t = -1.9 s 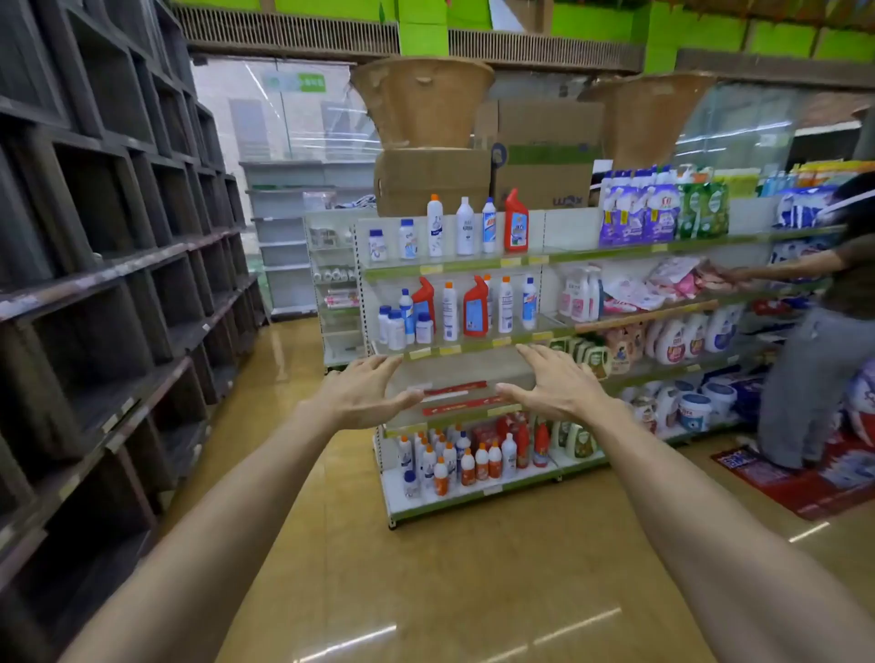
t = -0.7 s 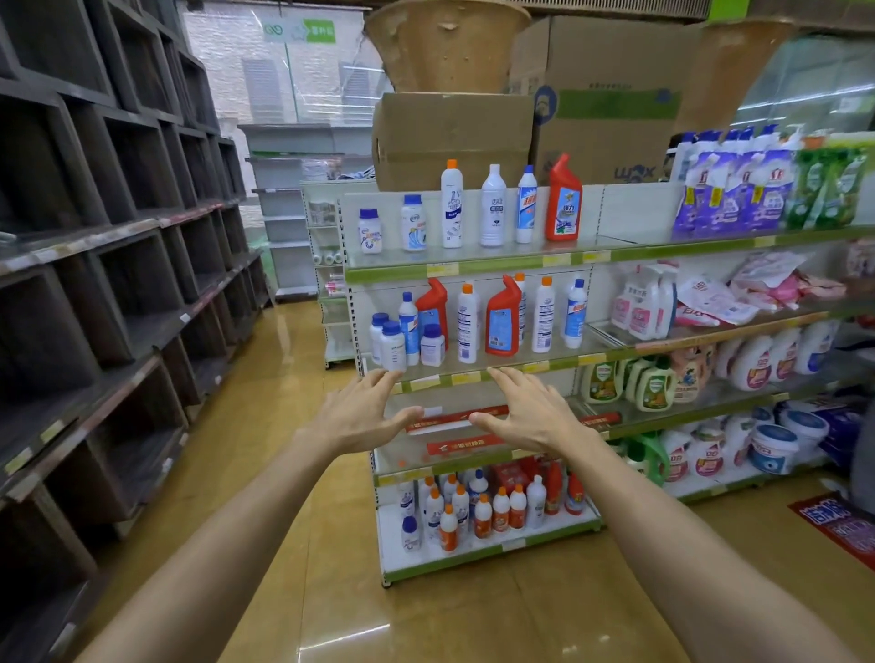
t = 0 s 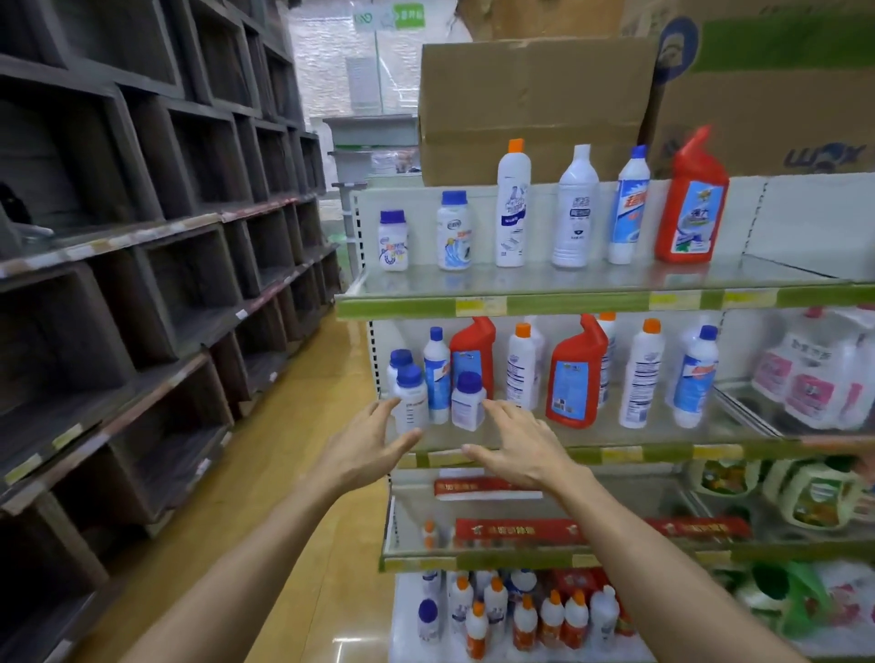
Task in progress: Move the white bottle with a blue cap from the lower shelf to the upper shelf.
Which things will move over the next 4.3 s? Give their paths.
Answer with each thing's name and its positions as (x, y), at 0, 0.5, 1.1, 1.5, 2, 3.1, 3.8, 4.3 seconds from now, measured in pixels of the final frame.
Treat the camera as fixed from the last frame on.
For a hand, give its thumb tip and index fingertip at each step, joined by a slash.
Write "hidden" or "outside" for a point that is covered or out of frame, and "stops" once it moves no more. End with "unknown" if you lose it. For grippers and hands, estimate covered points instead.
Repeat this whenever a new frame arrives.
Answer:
short white bottle with wide blue cap: (412, 401) (412, 401) (418, 398) (424, 371) (432, 280) (402, 223) (455, 240) (459, 237)
left hand: (423, 428)/(400, 391) (414, 394)/(395, 370) (414, 373)/(409, 369) (413, 334)/(412, 335) (407, 202)/(416, 216) (396, 150)/(398, 164) (422, 202)/(446, 218) (432, 230)/(437, 229)
right hand: (464, 443)/(482, 395) (437, 436)/(448, 404) (410, 436)/(431, 392) (417, 406)/(437, 365) (460, 267)/(421, 293) (380, 249)/(403, 230) (440, 260)/(459, 249) (441, 258)/(461, 250)

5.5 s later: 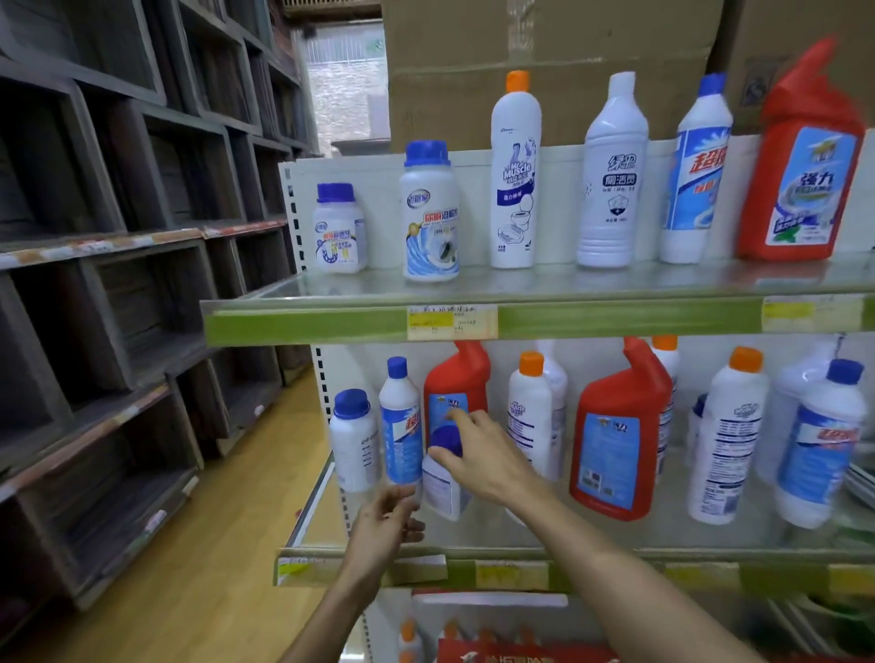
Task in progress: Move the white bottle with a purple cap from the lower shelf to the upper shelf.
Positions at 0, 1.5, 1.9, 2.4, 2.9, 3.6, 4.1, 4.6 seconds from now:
small square white bottle with purple cap: (444, 474) (378, 223) (333, 159) (314, 184) (270, 197) (324, 231) stops
left hand: (412, 497)/(418, 496) (302, 227)/(404, 234) (254, 132)/(360, 165) (283, 148)/(322, 192) (218, 180)/(289, 199) (288, 232)/(291, 224) (297, 304)/(317, 299) (395, 393)/(395, 379)
right hand: (432, 448)/(450, 414) (336, 83)/(324, 82) outside/(297, 54) (256, 72)/(288, 98) (247, 121)/(254, 135) (301, 193)/(317, 175) (298, 189)/(328, 208) (398, 383)/(420, 404)

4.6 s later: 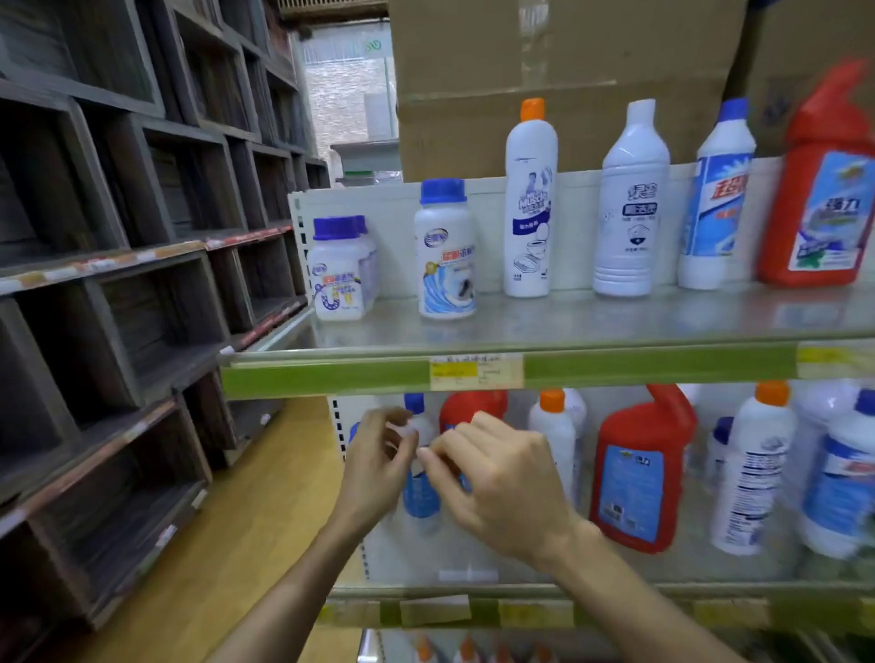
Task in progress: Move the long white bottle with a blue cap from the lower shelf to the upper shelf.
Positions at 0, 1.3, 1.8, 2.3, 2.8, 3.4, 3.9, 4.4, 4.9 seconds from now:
tall white bottle with blue cap and blue label: (420, 468) (413, 380) (399, 235) (399, 244) (530, 241) (832, 167) (791, 193) (757, 196) (764, 190)
left hand: (414, 435)/(413, 420) (300, 293)/(337, 285) (255, 67)/(313, 97) (307, 9)/(381, 45) (498, 19)/(557, 55) (779, 52)/(777, 65) (781, 170)/(812, 176) (841, 207)/(857, 225) outside
right hand: (424, 443)/(446, 461) (435, 465)/(464, 388) (426, 331)/(474, 242) (379, 331)/(396, 298) (507, 306)/(521, 277) (813, 227)/(803, 212) (779, 246)/(781, 218) (738, 244)/(744, 229) (845, 230)/(868, 239)

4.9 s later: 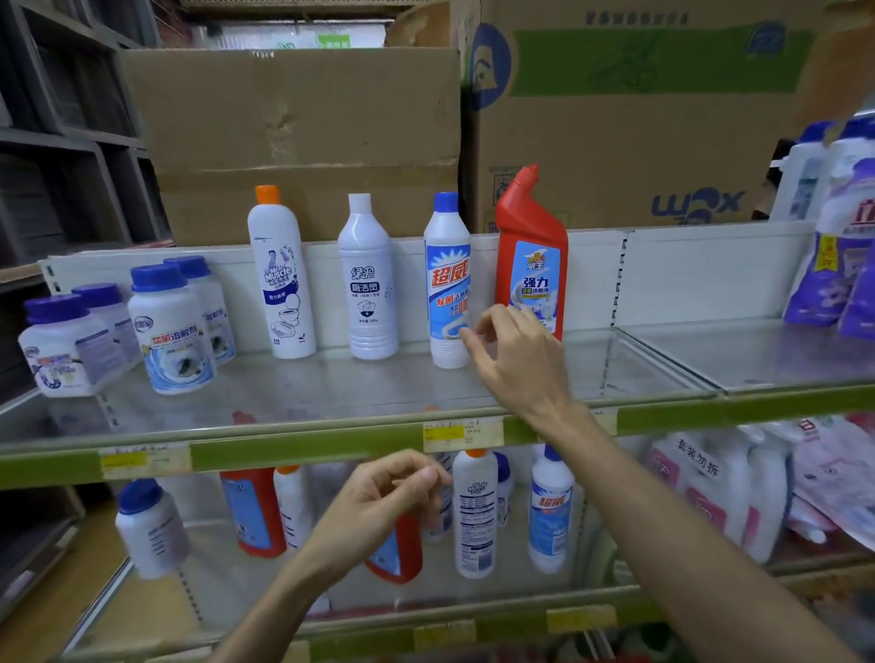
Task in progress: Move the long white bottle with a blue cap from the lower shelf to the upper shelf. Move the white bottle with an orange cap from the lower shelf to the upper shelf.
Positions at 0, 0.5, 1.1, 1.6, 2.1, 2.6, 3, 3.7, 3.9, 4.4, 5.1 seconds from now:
tall white bottle with orange cap: (474, 514) (474, 514) (474, 527) (475, 442) (372, 324) (286, 339) (255, 290) (271, 286) stops
left hand: (432, 468)/(448, 481) (473, 542)/(464, 511) (488, 564)/(473, 522) (478, 506)/(479, 464) (356, 386)/(397, 383) (235, 372)/(357, 391) (207, 332)/(282, 346) (120, 412)/(160, 414) (133, 406)/(169, 410) (135, 396)/(171, 396) (140, 409)/(180, 408)
right hand: (462, 330)/(484, 336) (510, 487)/(522, 499) (450, 524)/(464, 486) (430, 377)/(459, 360) (318, 177)/(360, 208) (248, 174)/(258, 211) (215, 196)/(247, 207) (242, 240)/(270, 223) (237, 240)/(266, 223) (239, 243)/(273, 225) (250, 259)/(294, 234)

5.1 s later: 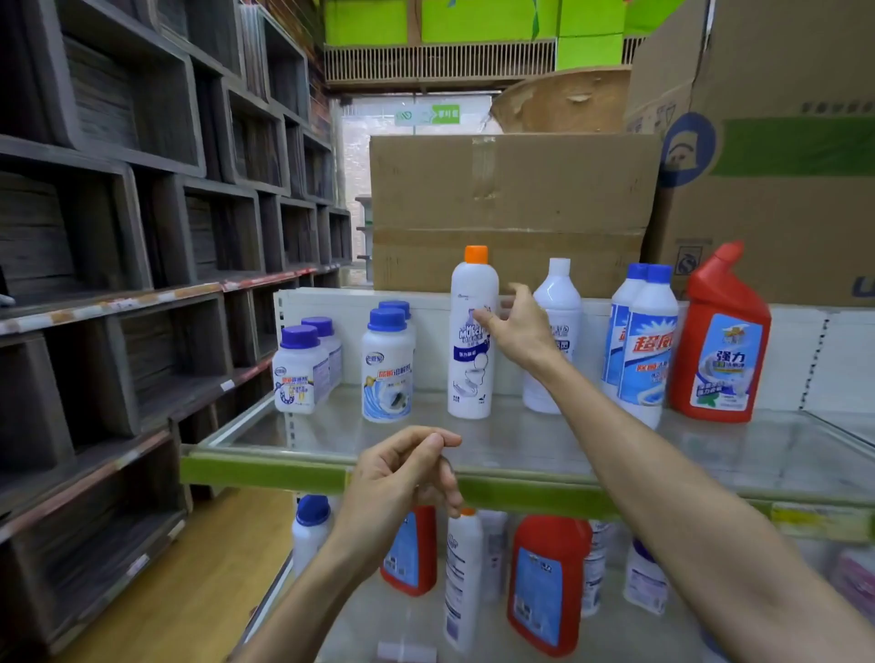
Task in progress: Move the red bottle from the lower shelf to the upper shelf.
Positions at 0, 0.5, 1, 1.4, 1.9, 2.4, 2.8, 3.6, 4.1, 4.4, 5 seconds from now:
red angled-neck bottle: (548, 581) (548, 581) (559, 580) (565, 594) (577, 579) (489, 475) (490, 489) (786, 356) (751, 360) (733, 355) (726, 348)
left hand: (439, 441)/(459, 445) (505, 552)/(519, 551) (617, 554)/(561, 508) (610, 616)/(578, 561) (649, 644)/(610, 584) (443, 349)/(452, 339) (448, 345)/(472, 343) (761, 360)/(754, 354) (758, 389)/(725, 363) (728, 392)/(710, 360) (755, 400)/(739, 390)
right hand: (473, 311)/(503, 290) (565, 483)/(563, 481) (597, 621)/(593, 620) outside/(589, 579) outside/(583, 564) (532, 571)/(510, 503) (506, 557)/(489, 513) (849, 376)/(815, 360) (812, 375)/(785, 365) (793, 365)/(767, 353) (780, 365)/(768, 358)

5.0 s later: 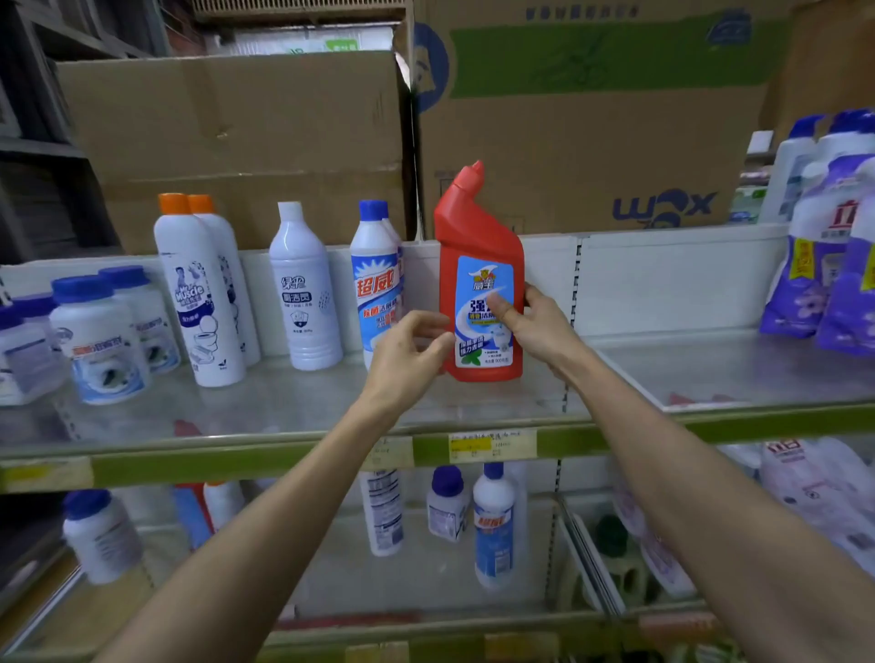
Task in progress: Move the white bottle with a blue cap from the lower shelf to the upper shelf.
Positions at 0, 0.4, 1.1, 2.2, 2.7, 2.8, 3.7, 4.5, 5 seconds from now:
red angled-neck bottle: (480, 283) (467, 240) stops
tall white bottle with blue cap and blue label: (494, 525) (494, 525) (495, 516) (415, 435) (392, 462) (386, 441) (382, 267) (385, 301) (374, 301)
left hand: (448, 334)/(444, 326) (453, 476)/(467, 482) (512, 564)/(490, 530) (377, 531)/(433, 495) (318, 500)/(439, 558) (328, 509)/(418, 513) (410, 346)/(390, 317) (407, 360)/(382, 329) (401, 364)/(378, 330)
right hand: (486, 296)/(495, 289) (512, 355)/(518, 360) (499, 515)/(502, 502) (413, 270)/(393, 307) (372, 247)/(355, 310) (358, 235)/(363, 300) (343, 136)/(356, 182) (370, 207)/(381, 241) (353, 208)/(368, 245)

